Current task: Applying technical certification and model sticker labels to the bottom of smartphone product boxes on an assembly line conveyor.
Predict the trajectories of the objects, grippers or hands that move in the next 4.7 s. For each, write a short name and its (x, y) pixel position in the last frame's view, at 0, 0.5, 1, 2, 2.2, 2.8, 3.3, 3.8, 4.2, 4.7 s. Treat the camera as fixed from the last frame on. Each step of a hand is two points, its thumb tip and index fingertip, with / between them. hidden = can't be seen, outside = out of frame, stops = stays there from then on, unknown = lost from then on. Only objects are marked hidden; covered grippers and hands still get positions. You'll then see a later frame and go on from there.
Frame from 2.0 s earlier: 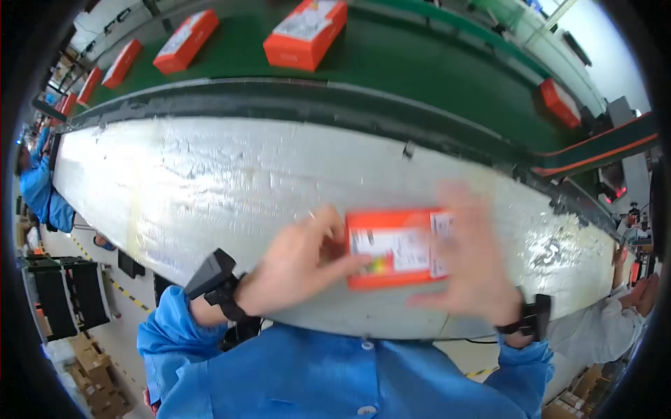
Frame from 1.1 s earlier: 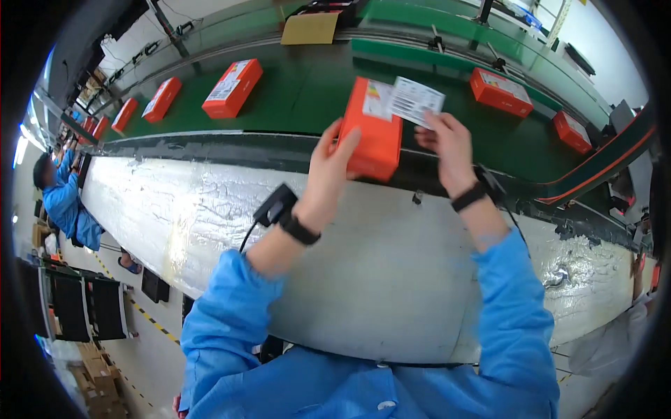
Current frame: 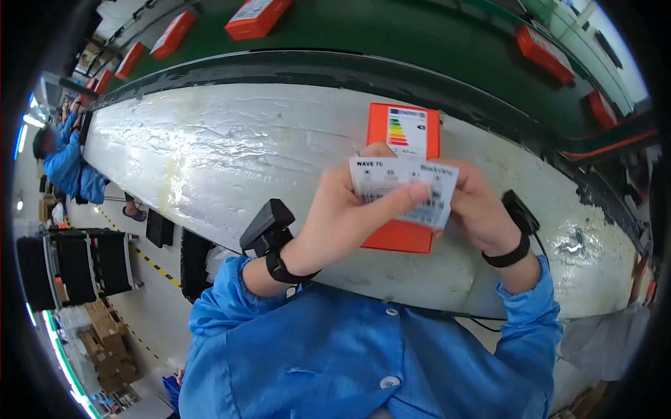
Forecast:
orange phone box: (402, 176) (402, 176) (402, 176) (402, 176) (402, 176) (401, 188) (423, 169) (476, 129) (546, 65) (546, 65)
orange phone box: (258, 15) (258, 15) (258, 15) (258, 15) (258, 15) (258, 15) (258, 15) (258, 15) (374, 12) (412, 105)
white barcode label: (404, 192) (428, 164) (393, 217) (387, 221) (387, 220) (391, 222) (447, 201) (499, 117) (538, 29) (538, 29)
white barcode label: (250, 9) (250, 9) (250, 9) (250, 9) (250, 9) (250, 9) (250, 9) (250, 9) (372, 13) (480, 58)
left hand: (419, 212)/(421, 189) (211, 241)/(209, 254) (355, 209)/(355, 193) (382, 214)/(372, 219) (381, 216)/(370, 219) (377, 206)/(356, 199) (379, 152)/(361, 138) (359, 112)/(354, 101) (352, 18)/(342, 18) (386, 143)/(368, 105)
right hand: (431, 195)/(421, 196) (485, 183)/(488, 188) (450, 211)/(450, 211) (438, 212)/(445, 225) (436, 214)/(444, 226) (429, 218)/(445, 227) (423, 242)/(450, 182) (481, 175)/(469, 120) (436, 38)/(451, 21) (488, 82)/(477, 80)

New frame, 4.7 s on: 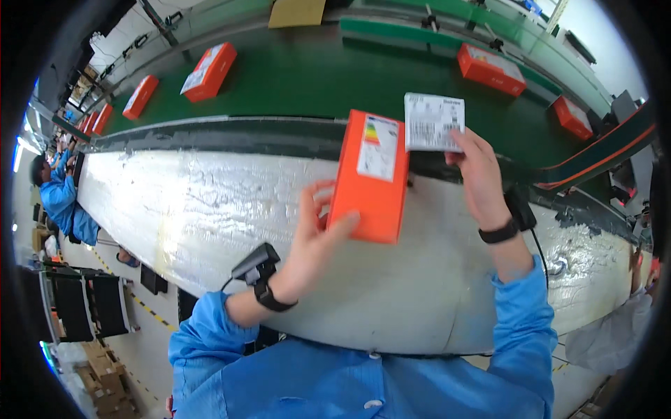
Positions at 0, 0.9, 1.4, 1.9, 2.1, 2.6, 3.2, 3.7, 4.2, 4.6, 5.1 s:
orange phone box: (372, 176) (388, 238) (388, 238) (388, 238) (388, 238) (388, 238) (388, 238) (388, 238) (388, 238) (388, 238) (387, 245)
white barcode label: (434, 123) (379, 271) (392, 287) (377, 264) (371, 251) (397, 265) (386, 274) stops
translucent label backing paper: hidden hidden hidden (322, 291) (203, 311) hidden hidden hidden hidden hidden hidden
left hand: (353, 211)/(335, 174) (390, 259)/(379, 245) (398, 276)/(400, 251) (298, 281)/(279, 297) (193, 302)/(185, 311) (340, 277)/(340, 263) (360, 264)/(356, 269) (358, 266)/(353, 268) (359, 265)/(354, 268) (357, 266)/(353, 268) (357, 246)/(344, 243)
right hand: (451, 132)/(441, 131) (430, 246)/(424, 246) (420, 267)/(413, 266) (405, 267)/(410, 263) (398, 298)/(404, 264) (425, 264)/(431, 267) (415, 264)/(424, 273) (413, 267)/(421, 275) stops

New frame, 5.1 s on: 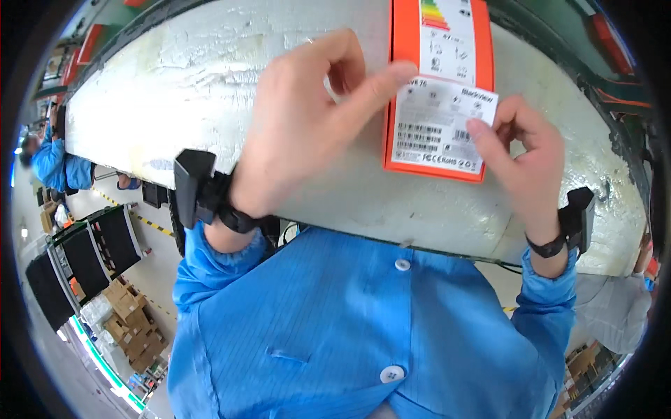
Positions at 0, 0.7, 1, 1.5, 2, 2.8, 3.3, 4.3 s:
orange phone box: (439, 84) (476, 97) (513, 26) hidden hidden hidden hidden hidden
orange phone box: outside outside outside outside (408, 17) (405, 51) stops
white barcode label: (442, 124) (526, 130) (537, 40) hidden hidden hidden hidden hidden
white barcode label: outside outside outside outside outside (503, 75) (379, 104) (402, 81)
left hand: (395, 76)/(373, 75) (416, 99)/(372, 70) (357, 47)/(347, 22) outside (402, 73)/outside (460, 116)/(459, 77) (321, 133)/(314, 146) (371, 85)/(361, 101)
right hand: (469, 125)/(489, 137) (512, 152)/(545, 84) (533, 86)/(516, 20) outside (508, 32)/(509, 38) (497, 94)/(478, 92) (483, 98)/(486, 101) (457, 81)/(467, 102)

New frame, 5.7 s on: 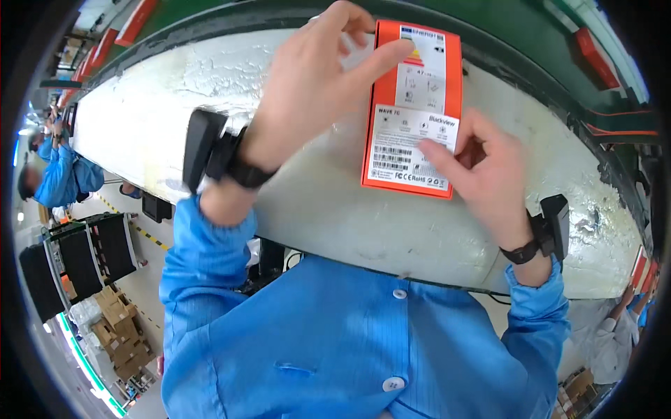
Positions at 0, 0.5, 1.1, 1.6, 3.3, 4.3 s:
orange phone box: (413, 109) (415, 117) (509, 11) (595, 53) stops
orange phone box: outside outside outside outside (430, 104) (430, 104)
white barcode label: (413, 149) (450, 153) outside hidden hidden hidden
white barcode label: outside outside outside outside (488, 97) (428, 135)
left hand: (390, 62)/(365, 49) (398, 78)/(363, 60) outside (396, 25)/outside (214, 197)/(201, 219) (392, 129)/(385, 135)
right hand: (430, 145)/(458, 152) (435, 189)/(447, 123) (528, 29)/outside (445, 56)/(452, 50) (519, 124)/(517, 130) (471, 132)/(473, 148)

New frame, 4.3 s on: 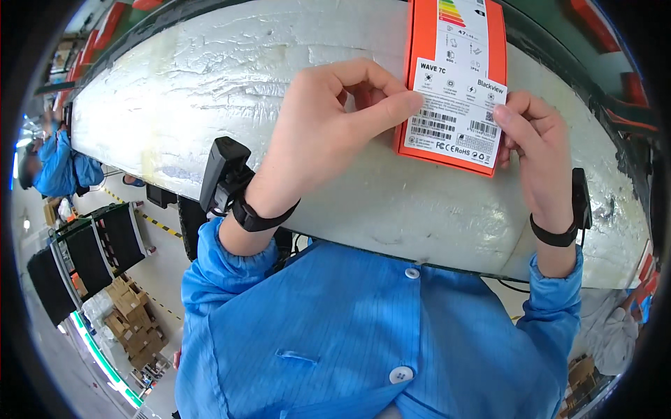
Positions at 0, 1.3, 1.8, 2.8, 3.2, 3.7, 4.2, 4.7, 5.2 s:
orange phone box: (453, 80) (454, 74) (500, 137) hidden hidden hidden hidden hidden hidden
orange phone box: outside outside outside outside (388, 18) (395, 52) stops
white barcode label: (455, 113) (452, 117) (527, 170) hidden hidden hidden hidden hidden hidden
white barcode label: hidden hidden hidden outside (418, 36) (440, 112) hidden hidden (418, 67)
left hand: (412, 104)/(402, 110) (415, 32)/(390, 1) (472, 135)/(437, 92) outside (394, 123)/(393, 51) (411, 141)/(382, 67) (448, 143)/(425, 114) (447, 144)/(431, 135) (215, 194)/(211, 214)
right hand: (497, 111)/(498, 128) (509, 88)/(532, 102) (535, 174)/(552, 118) (500, 57)/(503, 40) (463, 87)/(474, 77) (470, 110)/(469, 110) (496, 117)/(480, 115) (472, 125)/(451, 115) (473, 111)/(479, 112)

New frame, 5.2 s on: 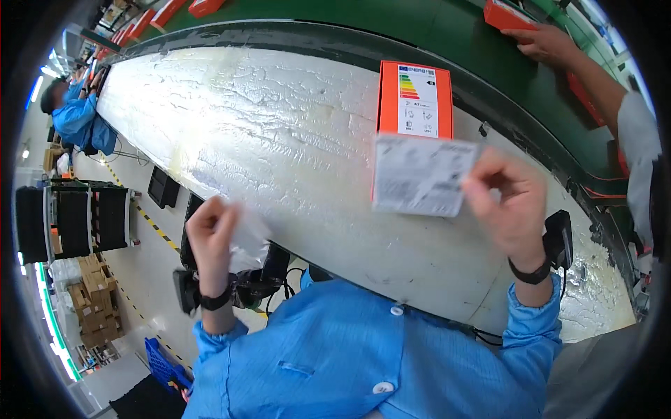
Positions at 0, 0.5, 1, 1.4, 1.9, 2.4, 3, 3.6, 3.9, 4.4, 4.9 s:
orange phone box: (415, 131) (415, 131) (415, 131) (415, 131) (415, 131) (412, 137) (450, 192) outside stops
orange phone box: (208, 5) (208, 5) (208, 5) (208, 5) (208, 5) (208, 5) (208, 5) (208, 5) outside (317, 18) (416, 192)
white barcode label: (423, 176) (413, 158) (399, 165) (399, 166) (404, 164) (412, 170) (484, 211) outside outside hidden hidden
white barcode label: hidden hidden hidden hidden hidden hidden outside outside outside (308, 13) (435, 221)
left hand: (238, 212)/(228, 228) (355, 167)/(353, 161) (375, 163)/(371, 167) (376, 164)/(374, 167) (375, 164)/(371, 166) (384, 67)/(372, 60) (414, 148)/(401, 139) (347, 57)/(337, 49) (287, 3)/outside (338, 70)/(313, 22) (441, 226)/(443, 149)
right hand: (456, 186)/(460, 187) (465, 162)/(465, 166) (453, 164)/(456, 175) (452, 165)/(454, 176) (451, 166)/(454, 175) (445, 159)/(469, 163) (439, 244)/(444, 183) (446, 100)/(436, 69) (404, 186)/(393, 157) (414, 169)/(412, 147) (476, 188)/(483, 198)

